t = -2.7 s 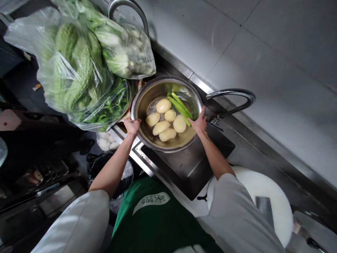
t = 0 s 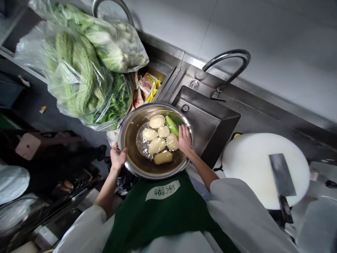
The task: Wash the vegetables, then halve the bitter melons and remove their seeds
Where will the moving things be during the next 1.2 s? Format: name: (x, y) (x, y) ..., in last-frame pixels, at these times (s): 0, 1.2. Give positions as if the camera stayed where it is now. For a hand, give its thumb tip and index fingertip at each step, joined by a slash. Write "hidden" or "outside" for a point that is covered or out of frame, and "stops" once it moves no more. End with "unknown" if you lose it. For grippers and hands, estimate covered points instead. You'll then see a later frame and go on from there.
right hand: (176, 135)/(181, 126) (168, 138)/(171, 132)

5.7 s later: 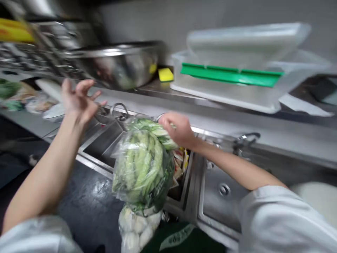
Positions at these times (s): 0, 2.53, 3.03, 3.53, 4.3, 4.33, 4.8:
round metal drain stopper: hidden (221, 165) (213, 171) (220, 200) (220, 201) (218, 200) (224, 187)
left hand: (67, 84)/(95, 86) (205, 182)/(203, 174) stops
right hand: (160, 125)/(158, 126) (231, 198)/(229, 198) (209, 178)/(208, 174) (216, 183)/(216, 185) (222, 207)/(217, 199) (221, 210)/(215, 202) (223, 188)/(221, 185)

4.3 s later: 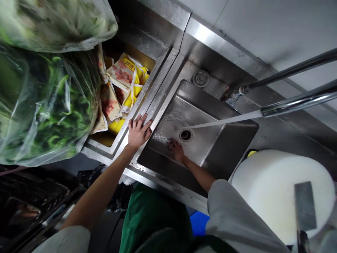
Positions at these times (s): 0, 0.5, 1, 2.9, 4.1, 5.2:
round metal drain stopper: (171, 145) (184, 135) (185, 136) (186, 137) hidden (187, 137)
left hand: (150, 131)/(153, 122) (150, 131)/(153, 122) (149, 131)/(153, 122) (148, 131)/(152, 122) (141, 132)/(147, 127) unknown
right hand: (172, 152)/(169, 145) (184, 135)/(184, 131) (183, 142)/(185, 138) (185, 137)/(191, 131) (172, 145)/(171, 145) (19, 164)/(48, 145)

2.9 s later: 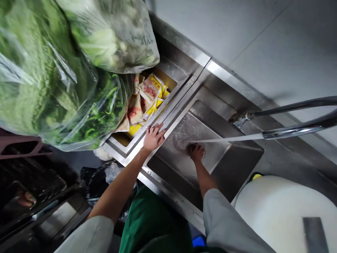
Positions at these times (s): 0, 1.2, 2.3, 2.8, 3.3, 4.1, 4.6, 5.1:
clear plastic bitter melon bag: (39, 74) (39, 74) outside (162, 177) (165, 170) (164, 172) (180, 174) (173, 177)
bunch of green bitter melons: (38, 76) (38, 76) outside (160, 189) (165, 172) (164, 179) (182, 180) (179, 180)
right hand: (191, 149)/(198, 144) (179, 153)/(178, 153) (89, 140)/(98, 132) (180, 220)/(166, 196) (154, 210)/(161, 193) (191, 194)/(203, 181) (240, 191)/(244, 177) (240, 171)/(235, 169)

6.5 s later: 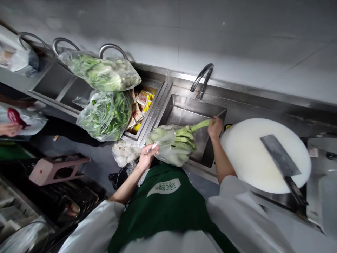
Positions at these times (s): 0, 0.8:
clear plastic bitter melon bag: (170, 144) (177, 134)
bunch of green bitter melons: (176, 141) (184, 135)
left hand: (159, 147)/(157, 153) (164, 126)/(163, 123)
right hand: (208, 121)/(207, 119) (180, 128)/(179, 136)

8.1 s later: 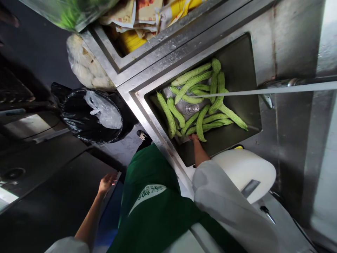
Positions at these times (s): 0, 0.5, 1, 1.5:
left hand: (116, 174)/(116, 175) (117, 171)/(116, 173) (122, 174)/(121, 176) (113, 180)/(114, 179)

